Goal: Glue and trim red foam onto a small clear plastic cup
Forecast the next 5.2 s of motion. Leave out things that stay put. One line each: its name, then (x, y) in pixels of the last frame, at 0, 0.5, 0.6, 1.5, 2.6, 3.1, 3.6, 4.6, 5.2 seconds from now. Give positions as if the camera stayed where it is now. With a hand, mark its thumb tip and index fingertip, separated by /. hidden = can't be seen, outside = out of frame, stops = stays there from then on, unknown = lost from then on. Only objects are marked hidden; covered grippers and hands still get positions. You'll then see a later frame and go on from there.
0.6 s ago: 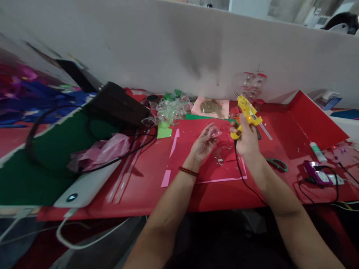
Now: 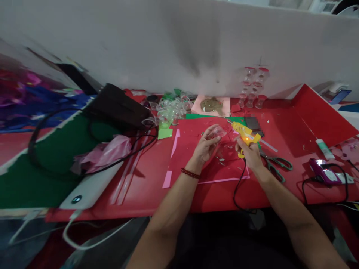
small clear plastic cup with red foam end: (217, 134) (227, 139) (228, 139) (218, 137) stops
yellow hot glue gun: (246, 135) (250, 135) (250, 135) (240, 142) (238, 142) (238, 142) (240, 141) stops
left hand: (222, 139)/(217, 126) (233, 147)/(227, 133) (233, 147)/(226, 132) (223, 141)/(219, 131) stops
right hand: (238, 136)/(237, 141) (234, 141)/(238, 140) (233, 142)/(237, 140) (234, 147)/(237, 152) (233, 148)/(235, 152) (233, 148)/(236, 153) stops

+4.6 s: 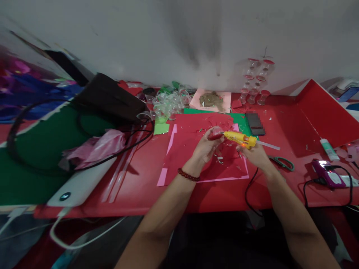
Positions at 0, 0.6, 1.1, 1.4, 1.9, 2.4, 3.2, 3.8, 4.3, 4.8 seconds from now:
small clear plastic cup with red foam end: (216, 134) (216, 135) (216, 134) (215, 133) (214, 133) (216, 133) (223, 136) (224, 138) (220, 141) (216, 140)
yellow hot glue gun: (241, 140) (242, 140) (243, 139) (243, 139) (245, 138) (288, 129) (282, 138) stops
left hand: (224, 141)/(217, 128) (224, 141)/(217, 128) (224, 140)/(217, 128) (223, 139)/(216, 127) (221, 138)/(215, 126) (220, 137)/(216, 127) (224, 138)/(222, 129) (229, 143)/(229, 133) (230, 138)/(224, 146) (224, 134)/(217, 135)
right hand: (234, 145)/(236, 147) (234, 145)/(237, 149) (235, 144)/(238, 148) (235, 144)/(240, 148) (236, 143)/(239, 145) (279, 134)/(280, 133) (233, 140)/(235, 129) (235, 132)/(234, 135) (231, 137)/(232, 138) (233, 135)/(235, 138)

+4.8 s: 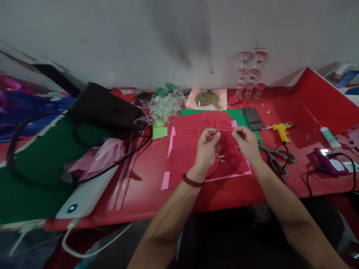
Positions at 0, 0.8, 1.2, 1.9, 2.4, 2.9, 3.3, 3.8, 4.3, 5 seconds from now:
small clear plastic cup with red foam end: (215, 138) (214, 141) (216, 139) (197, 159) (198, 161) (198, 159) (197, 160) (197, 161) (196, 163) (183, 168)
left hand: (223, 131)/(215, 134) (220, 133)/(215, 135) (220, 132)/(216, 131) (202, 161)/(199, 152) (198, 165)/(203, 154) (198, 166)/(203, 154) (194, 165)/(200, 156) (197, 164)/(203, 159) (193, 165)/(202, 162) (179, 168)/(189, 163)
right hand: (232, 132)/(234, 134) (228, 135)/(231, 138) (227, 134)/(232, 136) (236, 126)/(234, 130) (247, 127)/(250, 135) (246, 120)/(243, 132) (242, 128)/(242, 134) (238, 128)/(238, 135) stops

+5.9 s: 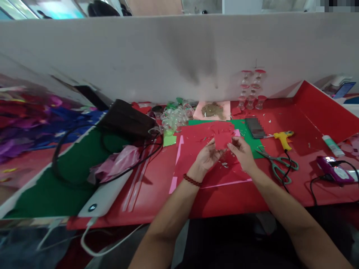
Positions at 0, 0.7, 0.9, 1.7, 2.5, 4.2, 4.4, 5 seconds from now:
small clear plastic cup with red foam end: (217, 148) (220, 151) (222, 150) (227, 144) (229, 142) (216, 139) stops
small red foam piece: (223, 140) (226, 142) (226, 142) (230, 143) (230, 141) (217, 137) stops
left hand: (219, 144)/(220, 136) (225, 142)/(218, 145) (226, 144)/(219, 146) (222, 146)/(226, 139) unknown
right hand: (227, 144)/(229, 140) (232, 141)/(233, 142) (230, 142)/(233, 142) (236, 136)/(234, 142) (226, 147)/(230, 141) (279, 166)/(271, 158) unknown

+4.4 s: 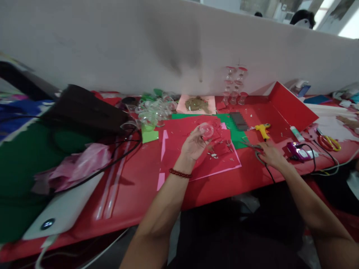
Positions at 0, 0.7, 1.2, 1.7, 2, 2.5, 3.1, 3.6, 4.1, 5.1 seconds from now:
green-handled scissors: (256, 149) (257, 148) (270, 135) (235, 133) (227, 136) (221, 139) stops
left hand: (205, 131)/(201, 126) (204, 131)/(201, 125) (202, 131)/(199, 127) (201, 128)/(197, 123) (202, 129)/(195, 127) (202, 133)/(197, 130) (200, 132)/(197, 127) (200, 131)/(197, 127) (200, 132)/(196, 131) (201, 130)/(198, 132)

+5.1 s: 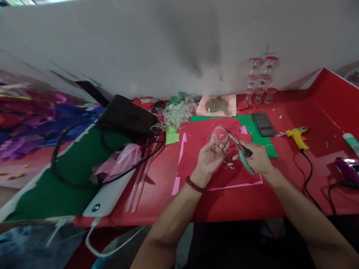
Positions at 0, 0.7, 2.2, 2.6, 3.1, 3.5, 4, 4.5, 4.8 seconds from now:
green-handled scissors: (240, 148) (242, 148) (246, 145) (246, 146) (243, 147) (243, 148) (242, 147) (245, 145) (253, 144)
left hand: (217, 136)/(213, 139) (212, 137)/(209, 140) (219, 142)/(215, 136) (222, 144)/(219, 135) (223, 145)/(218, 137) (220, 144)/(216, 135) (218, 145)/(214, 135) (219, 144)/(217, 134) (214, 141)/(209, 140)
right hand: (232, 153)/(234, 149) (238, 153)/(234, 150) (237, 149)/(240, 144) (236, 154)/(239, 140) (235, 156)/(236, 142) (235, 156)/(237, 146) (238, 155)/(236, 147) (237, 156)/(241, 141) (243, 149)/(243, 141)

